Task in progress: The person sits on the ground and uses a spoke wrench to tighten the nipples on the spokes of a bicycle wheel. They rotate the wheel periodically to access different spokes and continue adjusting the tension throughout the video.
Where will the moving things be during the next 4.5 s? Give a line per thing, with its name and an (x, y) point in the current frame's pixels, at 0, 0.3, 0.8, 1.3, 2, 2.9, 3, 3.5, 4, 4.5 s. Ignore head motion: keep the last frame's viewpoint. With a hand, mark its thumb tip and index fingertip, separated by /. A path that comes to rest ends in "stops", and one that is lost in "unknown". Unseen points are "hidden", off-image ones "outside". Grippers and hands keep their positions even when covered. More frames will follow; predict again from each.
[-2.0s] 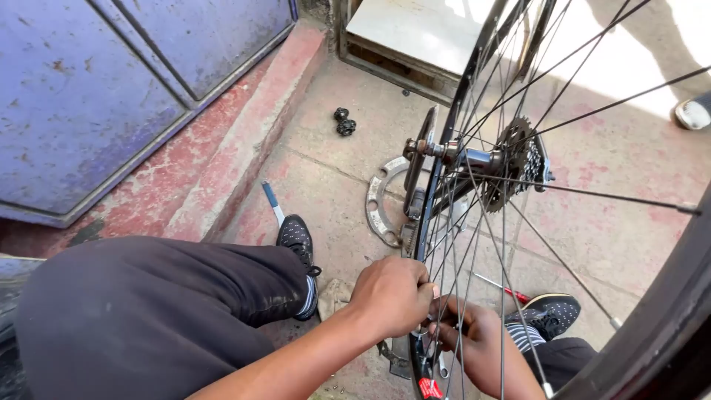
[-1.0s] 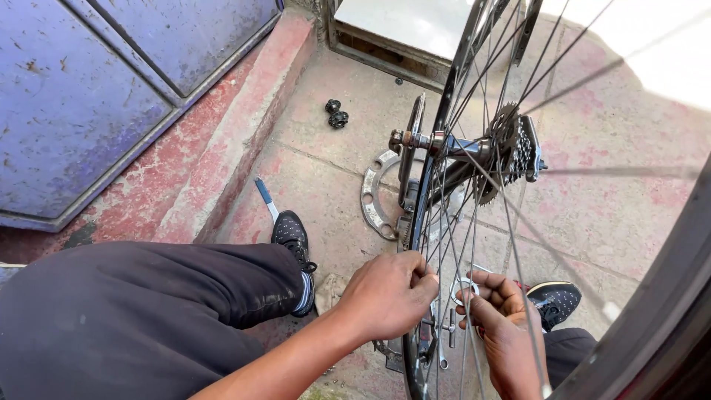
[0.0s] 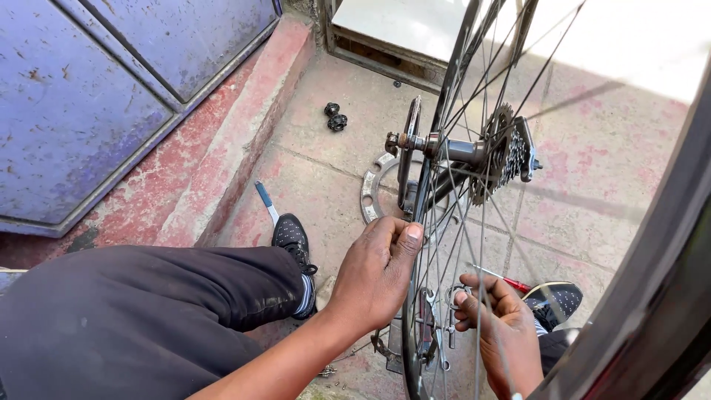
left hand: (413, 231)/(410, 245) (418, 231)/(412, 251) (419, 227)/(416, 233) (422, 228)/(419, 262) (436, 233)/(455, 256) (420, 224)/(433, 259) (421, 226)/(435, 259) (424, 233)/(422, 233) (427, 224)/(438, 258) (444, 229)/(442, 256)
right hand: (459, 296)/(462, 280) (465, 299)/(463, 281) (457, 298)/(458, 284) (458, 301)/(457, 285) (457, 301)/(458, 286) (453, 303)/(453, 288) stops

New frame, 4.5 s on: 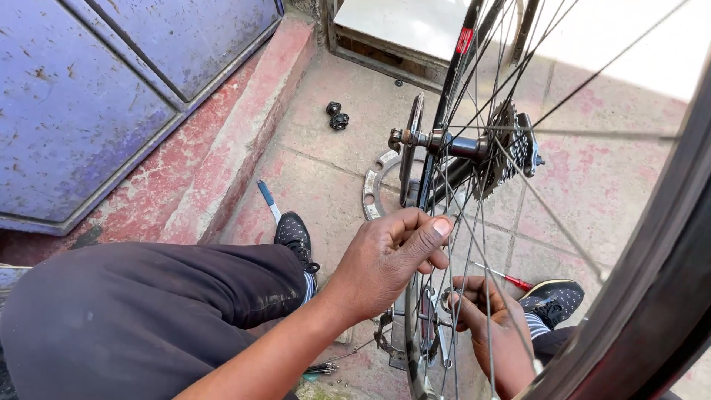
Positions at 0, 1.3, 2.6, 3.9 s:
small round silver spoke wrench: (451, 299) (448, 299) (437, 302) (429, 307)
left hand: (445, 227)/(443, 254) (421, 249)/(427, 246) (409, 277)/(408, 268) (425, 278)/(427, 282)
right hand: (453, 297)/(450, 286) (453, 301)/(450, 286) (438, 311)/(435, 292) (424, 322)/(435, 305)

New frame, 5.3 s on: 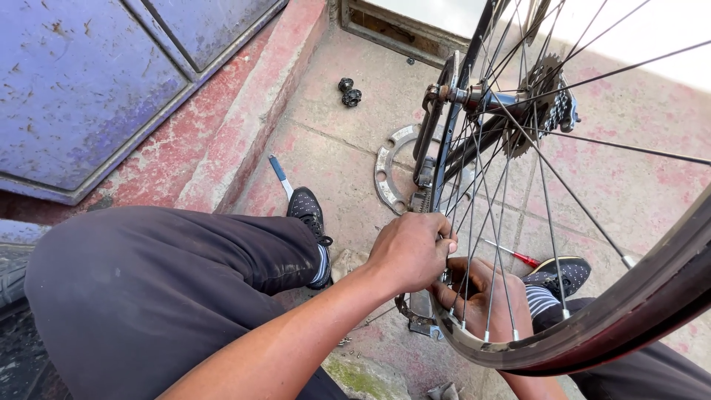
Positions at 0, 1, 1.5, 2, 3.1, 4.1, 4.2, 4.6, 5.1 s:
small round silver spoke wrench: (444, 276) (444, 274) (446, 273) (459, 259) (487, 251) (482, 255) stops
left hand: (449, 243)/(447, 249) (446, 241)/(445, 248) (446, 243)/(443, 245) (447, 237)/(445, 241) (481, 197)/(495, 174) (471, 189)/(466, 201) (468, 193)/(458, 213) (453, 199)/(432, 233) (437, 212)/(439, 217)
right hand: (437, 297)/(448, 273) (435, 283)/(438, 276) (439, 284)/(437, 271) (460, 265)/(455, 246) (486, 255)/(486, 239) (478, 258)/(477, 247) stops

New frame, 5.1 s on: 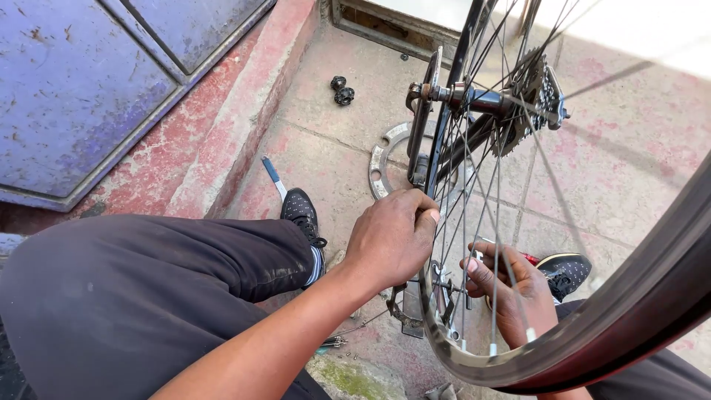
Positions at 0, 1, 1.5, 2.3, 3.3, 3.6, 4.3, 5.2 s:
black spoked bicycle wheel: (488, 101) (490, 99) (494, 98) (477, 103) (463, 114) (471, 105) (474, 103) (477, 102)
left hand: (428, 214)/(430, 219) (429, 212)/(435, 211) (428, 217)/(439, 204) (439, 202)/(454, 214) (452, 210)/(458, 214) (439, 215)/(446, 218) (442, 224)/(440, 206) (435, 224)/(438, 206)
right hand: (470, 264)/(471, 250) (471, 266)/(472, 251) (470, 264)/(471, 250) (483, 260)/(484, 242) stops

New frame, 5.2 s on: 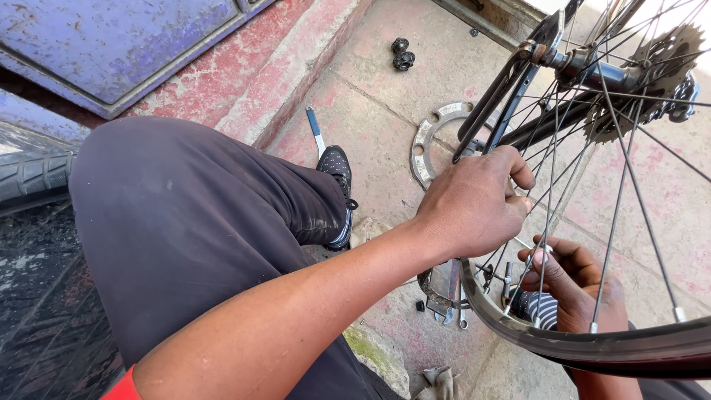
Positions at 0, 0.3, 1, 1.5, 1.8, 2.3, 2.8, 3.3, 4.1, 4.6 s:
black spoked bicycle wheel: (607, 76) (607, 74) (596, 77) (589, 75) (590, 77) (593, 83) (600, 82) stops
small round silver spoke wrench: (538, 257) (540, 254) (536, 250) (545, 248) (547, 248) (523, 251) (491, 253) (497, 252) (486, 254) (486, 255)
left hand: (513, 202)/(518, 185) (516, 202)/(522, 184) (485, 211)/(485, 197) (480, 217)/(479, 210) (483, 215)/(481, 208) (484, 209)/(485, 203) (489, 212)/(488, 211) (493, 214)/(492, 213) stops
right hand: (541, 255)/(541, 241) (541, 254)/(540, 238) (534, 255)/(533, 239) (539, 250)/(543, 238) (539, 252)/(544, 240) (520, 261)/(528, 238) (492, 262)/(495, 245) (492, 262)/(494, 244) (478, 265)/(485, 256) (480, 259)/(484, 259)

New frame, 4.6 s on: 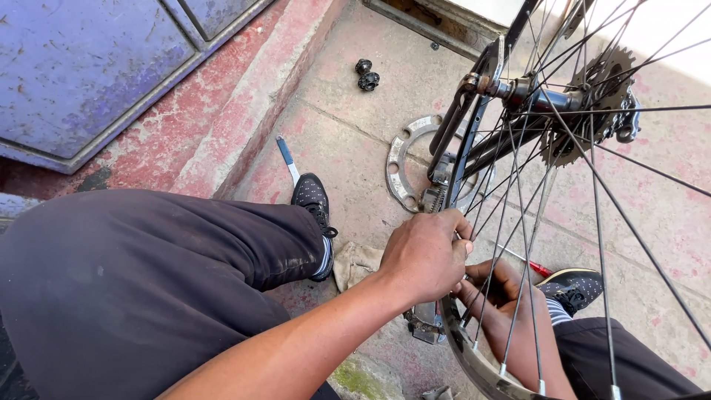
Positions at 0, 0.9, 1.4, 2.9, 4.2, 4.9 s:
small round silver spoke wrench: (462, 281) (462, 291) (466, 291) hidden (492, 277) (491, 276)
left hand: (460, 244)/(462, 244) (459, 248)/(461, 248) (474, 260)/(462, 251) (523, 232)/(524, 229) (442, 246)/(465, 233) (442, 246)/(462, 226)
right hand: (456, 287)/(462, 285) (449, 300)/(452, 290) (463, 297)/(457, 284) (510, 268)/(502, 262) (500, 272)/(498, 263) (500, 273)/(499, 264)

